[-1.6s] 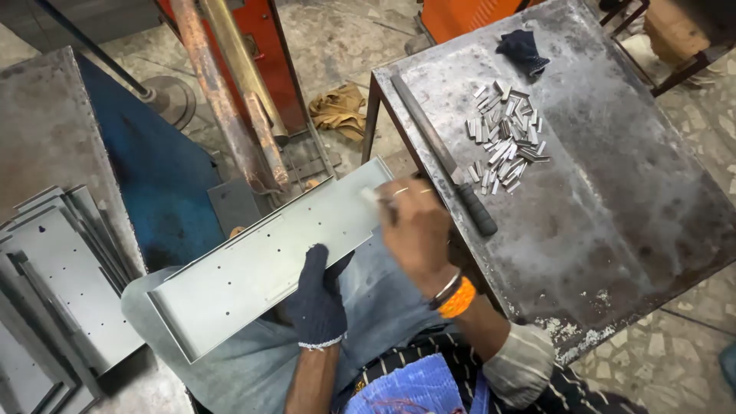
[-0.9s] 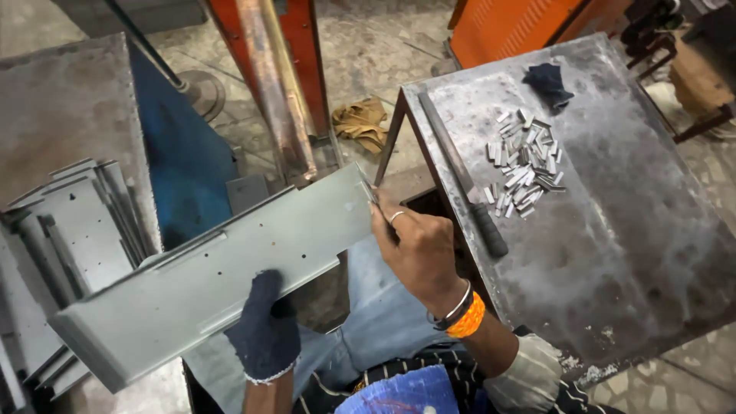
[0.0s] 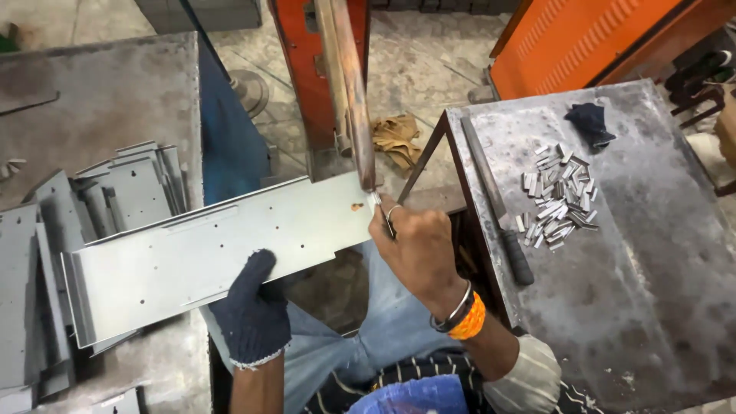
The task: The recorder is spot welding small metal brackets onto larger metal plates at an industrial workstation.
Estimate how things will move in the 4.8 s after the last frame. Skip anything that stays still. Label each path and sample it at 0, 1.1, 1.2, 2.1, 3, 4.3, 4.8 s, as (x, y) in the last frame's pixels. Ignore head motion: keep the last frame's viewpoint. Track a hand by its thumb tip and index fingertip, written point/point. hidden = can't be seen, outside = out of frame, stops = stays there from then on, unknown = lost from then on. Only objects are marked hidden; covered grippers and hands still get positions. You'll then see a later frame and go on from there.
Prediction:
grey perforated metal plate: (224, 255) (214, 244) (204, 252) outside stops
grey perforated metal plate: hidden hidden hidden (22, 250) (77, 244) (348, 211) (396, 204)
flat metal strip tool: (385, 219) (371, 222) (359, 224) (225, 310) (253, 274) (459, 196) hidden
small metal bracket: (373, 201) (356, 190) (343, 192) hidden hidden hidden hidden
left hand: (261, 264)/(253, 246) (241, 242)/(248, 227) (280, 257)/(271, 237) (156, 400)/(181, 394) (108, 256)/(117, 233) (323, 227)/(321, 213) (356, 225)/(361, 218)
right hand: (373, 213)/(381, 211) (363, 222)/(364, 206) (348, 224)/(350, 203) (233, 323)/(251, 316) (260, 286)/(278, 285) (453, 209)/(446, 216) (537, 203)/(541, 201)

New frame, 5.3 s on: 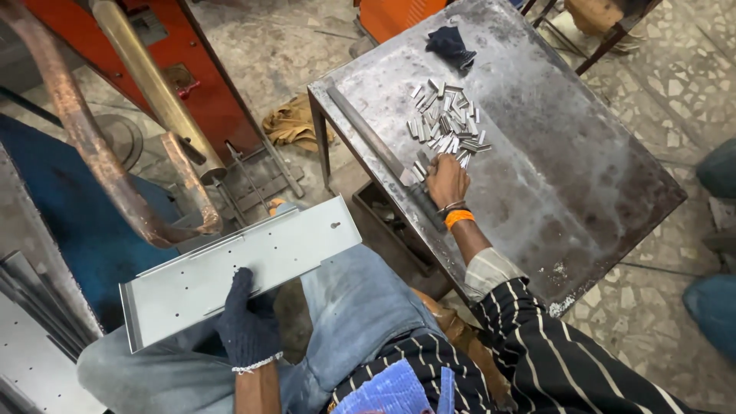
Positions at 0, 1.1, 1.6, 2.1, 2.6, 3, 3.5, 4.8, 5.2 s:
grey perforated metal plate: (241, 271) (207, 307) (194, 319) (181, 337) (165, 345) (120, 380) (76, 406) outside outside
flat metal strip tool: hidden (351, 201) (269, 258) (261, 279) (258, 283) (318, 222) (310, 218) (230, 261) (217, 265)
small metal bracket: hidden (339, 197) hidden hidden hidden (304, 210) (294, 206) (206, 242) (187, 244)
left hand: (241, 284)/(244, 272) (253, 284)/(242, 271) (282, 299)/(273, 275) (266, 283)/(260, 272) (266, 284)/(266, 277) (244, 296)/(232, 284) (237, 333)/(222, 314) (124, 341)/(123, 326) (103, 323)/(97, 306)
right hand: (430, 167)/(435, 166) (337, 217)/(346, 212) (282, 262)/(293, 253) (280, 288)/(279, 278) (272, 291)/(275, 283) (321, 228)/(328, 226) (305, 224)/(314, 214) (214, 262)/(247, 271) (197, 264)/(220, 263)

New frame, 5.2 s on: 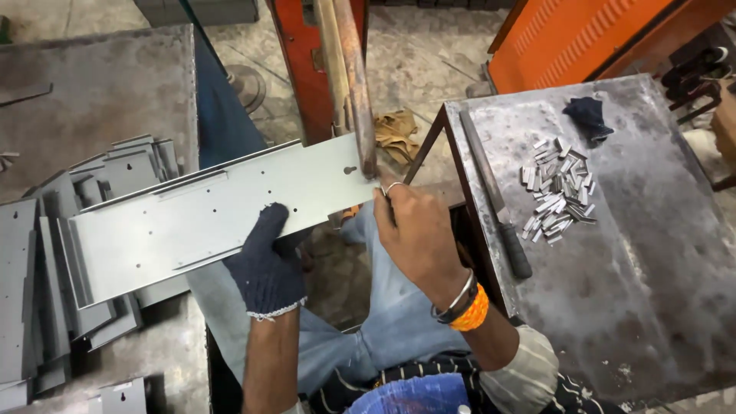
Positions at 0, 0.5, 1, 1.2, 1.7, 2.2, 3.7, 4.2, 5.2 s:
grey perforated metal plate: (224, 219) (207, 233) outside outside outside outside hidden hidden hidden
grey perforated metal plate: hidden hidden (77, 249) (77, 249) (77, 249) (83, 252) (348, 232) (358, 229) (355, 231)
flat metal strip tool: (385, 201) (380, 212) (287, 286) (248, 294) (236, 280) (263, 261) (555, 238) hidden hidden
left hand: (275, 212)/(271, 199) (273, 225)/(263, 209) (154, 341)/(150, 332) outside/(135, 401) (165, 320)/(177, 323) (87, 255)/(104, 229) (347, 241)/(351, 235) (353, 240)/(354, 236) (347, 243)/(350, 240)
right hand: (374, 193)/(385, 201) (370, 211)/(388, 221) (278, 294)/(298, 295) (259, 312)/(280, 311) (251, 296)/(269, 294) (273, 279)/(287, 276) (550, 230)/(555, 236) (542, 210)/(544, 211) (526, 212)/(536, 215)

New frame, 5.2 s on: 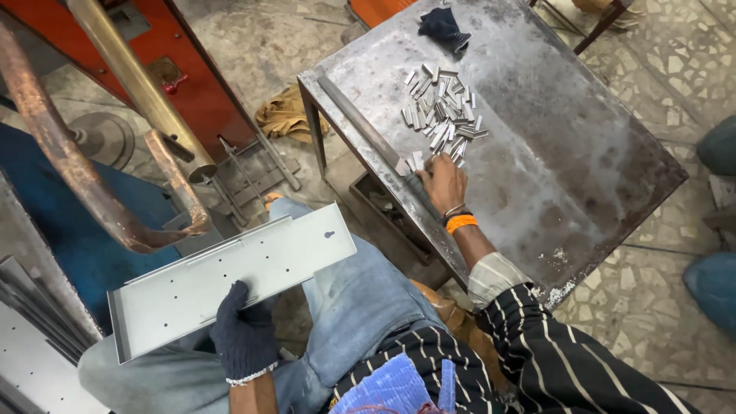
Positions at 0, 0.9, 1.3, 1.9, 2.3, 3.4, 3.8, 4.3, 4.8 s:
grey perforated metal plate: (232, 282) (235, 282) (239, 280) (214, 284) (184, 314) outside outside outside outside
flat metal strip tool: hidden hidden hidden (368, 190) (312, 218) (219, 265) (194, 266) (200, 263) (182, 294)
small metal bracket: hidden hidden hidden (349, 189) (291, 202) (192, 252) (166, 251) (174, 244) (182, 256)
left hand: (234, 294)/(239, 288) (236, 295)/(243, 287) (243, 290)/(243, 281) (262, 294)/(250, 280) (248, 330)/(231, 316) (111, 372)/(95, 353) (67, 362)/(74, 338) (78, 350)/(90, 331) (128, 358)/(111, 347)
right hand: (417, 172)/(428, 170) (418, 169)/(432, 161) (424, 167)/(428, 161) (346, 186)/(351, 178) (307, 221)/(306, 193) (197, 268)/(205, 246) (176, 274)/(195, 253) (191, 270)/(194, 249) (176, 308)/(169, 279)

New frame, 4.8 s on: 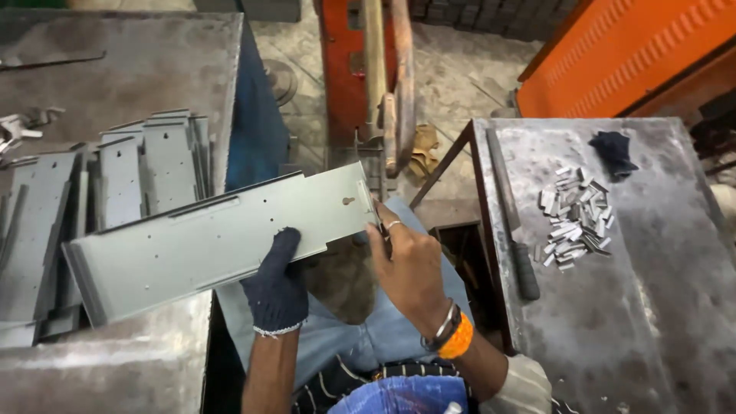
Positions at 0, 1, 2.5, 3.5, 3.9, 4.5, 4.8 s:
grey perforated metal plate: (224, 244) (53, 404) stops
grey perforated metal plate: (120, 195) (120, 195) (345, 219) (348, 235) (351, 227) (342, 235) (320, 240)
flat metal strip tool: (378, 221) (270, 261) hidden (537, 190) (537, 192) (482, 208) (471, 209)
small metal bracket: hidden hidden hidden hidden (528, 181) (472, 191) (463, 192)
left hand: (293, 245)/(284, 230) (171, 294)/(178, 291) (322, 234)/(328, 225) (334, 248)/(334, 240) (354, 264)/(356, 242) (355, 276)/(349, 255) (343, 278)/(335, 261)
right hand: (370, 228)/(375, 205) (281, 279)/(302, 280) (553, 221)/(552, 224) (529, 195)/(543, 198) (531, 191)/(534, 191) (476, 209)/(487, 214) (466, 209)/(473, 189)

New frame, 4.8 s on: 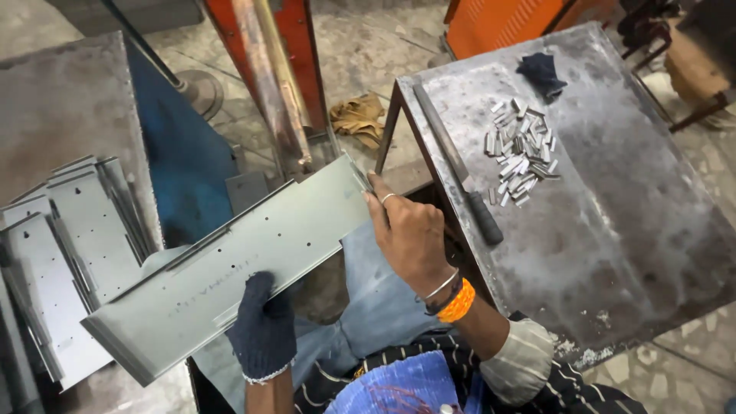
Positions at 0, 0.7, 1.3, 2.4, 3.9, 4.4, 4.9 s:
grey perforated metal plate: (230, 268) (155, 283) (141, 286) (90, 310) outside stops
grey perforated metal plate: (94, 236) (94, 236) (94, 236) (94, 236) (94, 236) (79, 262) (126, 236)
flat metal strip tool: (373, 195) (316, 205) (319, 214) (285, 244) (203, 294) (211, 283) (324, 212)
small metal bracket: (360, 181) (300, 191) (302, 196) (267, 202) hidden hidden hidden
left hand: (280, 293)/(265, 280) (186, 297)/(194, 279) (175, 288)/(160, 266) (168, 294)/(155, 273) (126, 236)/(140, 215) (97, 254)/(103, 243) (146, 258)/(149, 246)
right hand: (367, 197)/(370, 175) (302, 202)/(323, 215) (300, 205)/(320, 214) (272, 241)/(280, 227) (208, 311)/(236, 304) (219, 298)/(245, 296) (327, 222)/(330, 224)

